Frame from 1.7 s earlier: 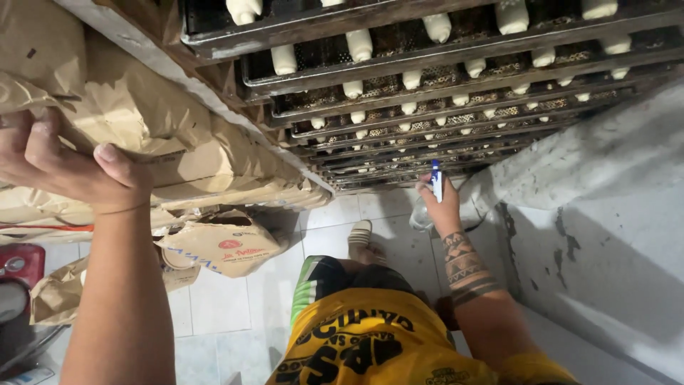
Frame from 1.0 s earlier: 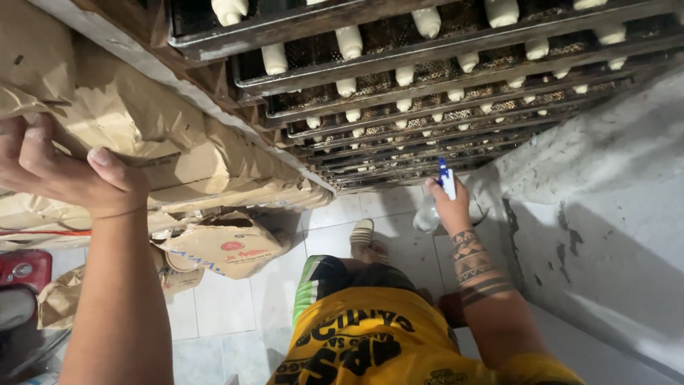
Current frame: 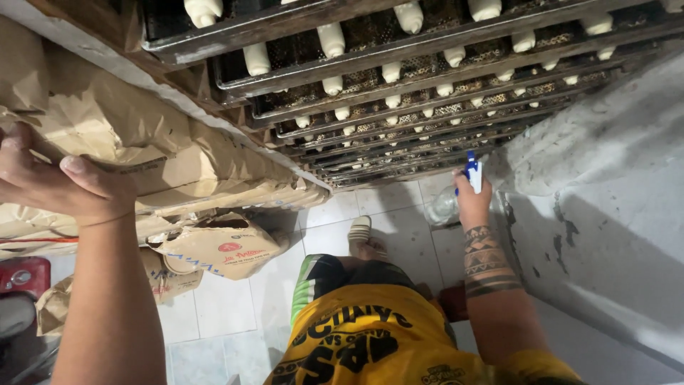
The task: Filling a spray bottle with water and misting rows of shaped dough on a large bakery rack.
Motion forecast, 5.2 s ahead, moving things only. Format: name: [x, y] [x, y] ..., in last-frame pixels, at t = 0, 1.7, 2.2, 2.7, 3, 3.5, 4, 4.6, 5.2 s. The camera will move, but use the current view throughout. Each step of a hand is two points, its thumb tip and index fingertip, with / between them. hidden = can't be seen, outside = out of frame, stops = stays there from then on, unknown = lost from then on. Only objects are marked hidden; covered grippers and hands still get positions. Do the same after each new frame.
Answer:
clear spray bottle with blue and white trigger: [458, 192] [515, 190] [501, 187] [392, 191] [351, 205] [375, 223] [356, 219] [349, 219] [345, 210]
right hand: [456, 175]/[460, 174] [525, 173]/[527, 170] [506, 170]/[507, 168] [376, 185]/[378, 178] [336, 202]/[338, 193] [360, 227]/[364, 217] [343, 217]/[353, 203] [330, 241]/[363, 202] [340, 235]/[341, 208]

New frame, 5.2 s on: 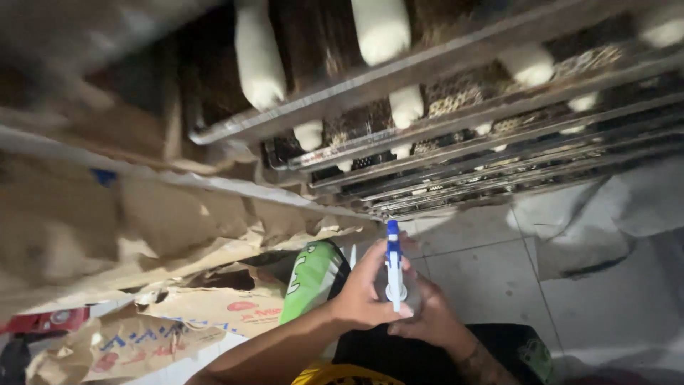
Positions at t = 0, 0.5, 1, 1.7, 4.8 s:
clear spray bottle with blue and white trigger: [397, 280] [381, 289] [381, 298] [390, 300] [553, 264]
left hand: [411, 311]/[406, 261] [386, 305]/[386, 270] [386, 314]/[384, 274] [397, 328]/[404, 275] [556, 292]/[573, 236]
right hand: [387, 328]/[390, 268] [384, 328]/[384, 275] [377, 339]/[376, 283] [371, 332]/[380, 288] unknown

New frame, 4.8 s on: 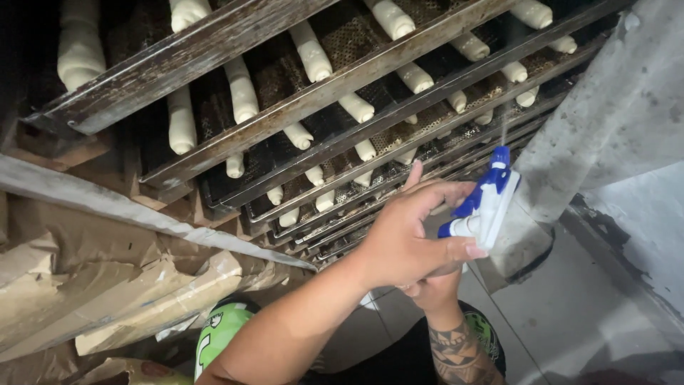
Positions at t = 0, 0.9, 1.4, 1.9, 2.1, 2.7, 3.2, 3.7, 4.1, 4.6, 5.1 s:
clear spray bottle with blue and white trigger: [465, 225] [334, 297] [291, 323] [294, 317] [302, 314] [317, 300] [336, 280] [358, 265] [386, 245] [416, 227] [449, 220]
left hand: [478, 253]/[474, 190] [342, 301]/[314, 257] [293, 332]/[279, 289] [303, 301]/[297, 286] [312, 299]/[306, 286] [332, 290]/[324, 284] [356, 277]/[347, 260] [383, 260]/[373, 238] [411, 247]/[402, 229] [447, 228]/[435, 211] [480, 229]/[469, 201]

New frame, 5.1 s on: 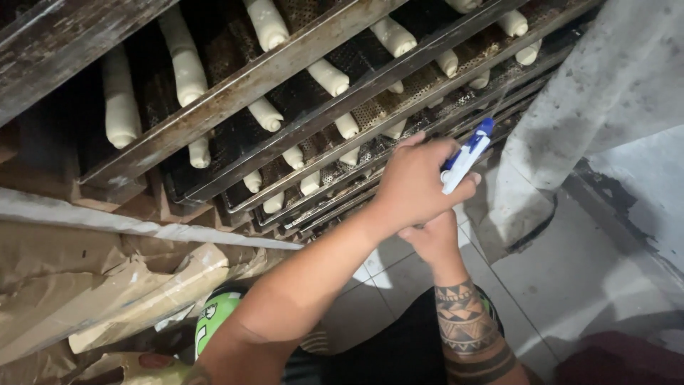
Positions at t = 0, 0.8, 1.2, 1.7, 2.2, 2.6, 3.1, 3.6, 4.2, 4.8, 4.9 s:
clear spray bottle with blue and white trigger: [447, 182] [388, 198] [311, 260] [338, 273] [346, 269] [355, 271] [386, 246] [394, 243] [423, 223] [451, 219] [451, 220]
left hand: [480, 189]/[467, 159] [412, 182]/[395, 176] [323, 239]/[309, 232] [371, 298]/[321, 240] [277, 301]/[269, 287] [278, 295]/[270, 295] [275, 294]/[265, 302] [272, 295]/[265, 299] stops
right hand: [386, 225]/[409, 187] [368, 251]/[388, 188] [330, 309]/[324, 237] [329, 289]/[323, 240] [325, 273]/[329, 259] [338, 269]/[341, 258] [369, 239]/[378, 232] [378, 232]/[383, 227] [411, 207]/[417, 204] [441, 199]/[449, 193] [440, 202]/[447, 189]

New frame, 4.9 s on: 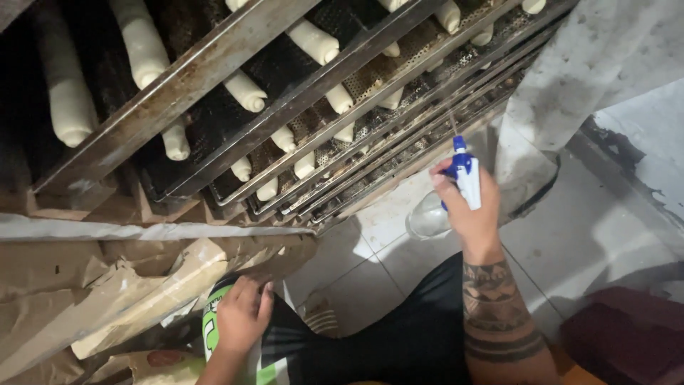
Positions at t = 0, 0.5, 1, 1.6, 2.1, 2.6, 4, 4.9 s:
clear spray bottle with blue and white trigger: [447, 198] [469, 194] [486, 194] [459, 198] [355, 251] [336, 257] [352, 235] [390, 198]
right hand: [434, 179]/[441, 165] [464, 167]/[471, 160] [484, 166]/[493, 163] [451, 173]/[459, 158] [332, 258]/[335, 241] [313, 268]/[324, 248] [329, 235]/[339, 225] [372, 192]/[379, 185]

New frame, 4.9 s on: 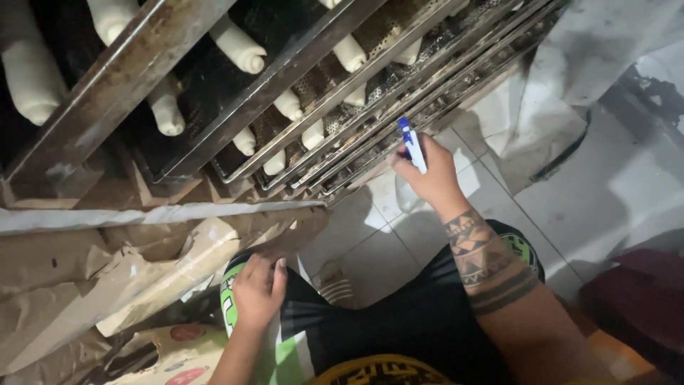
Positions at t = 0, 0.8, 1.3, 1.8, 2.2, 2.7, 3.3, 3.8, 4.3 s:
clear spray bottle with blue and white trigger: [410, 166] [439, 156] [463, 137] [514, 98] [551, 72] [525, 78] [339, 187] [354, 205] [355, 208]
left hand: [278, 261]/[278, 263] [278, 261]/[278, 257] [277, 261]/[279, 256] [273, 262]/[274, 258] [275, 260]/[276, 258] [277, 262]/[276, 259] [292, 259]/[289, 259] [281, 259]/[283, 258] [283, 257]/[285, 256]
right hand: [391, 159]/[398, 152] [427, 139]/[428, 138] [456, 124]/[456, 121] [509, 76]/[515, 66] [560, 52]/[552, 48] [513, 54]/[520, 52] [324, 204]/[329, 182] [342, 192]/[347, 193] [339, 199]/[341, 196]

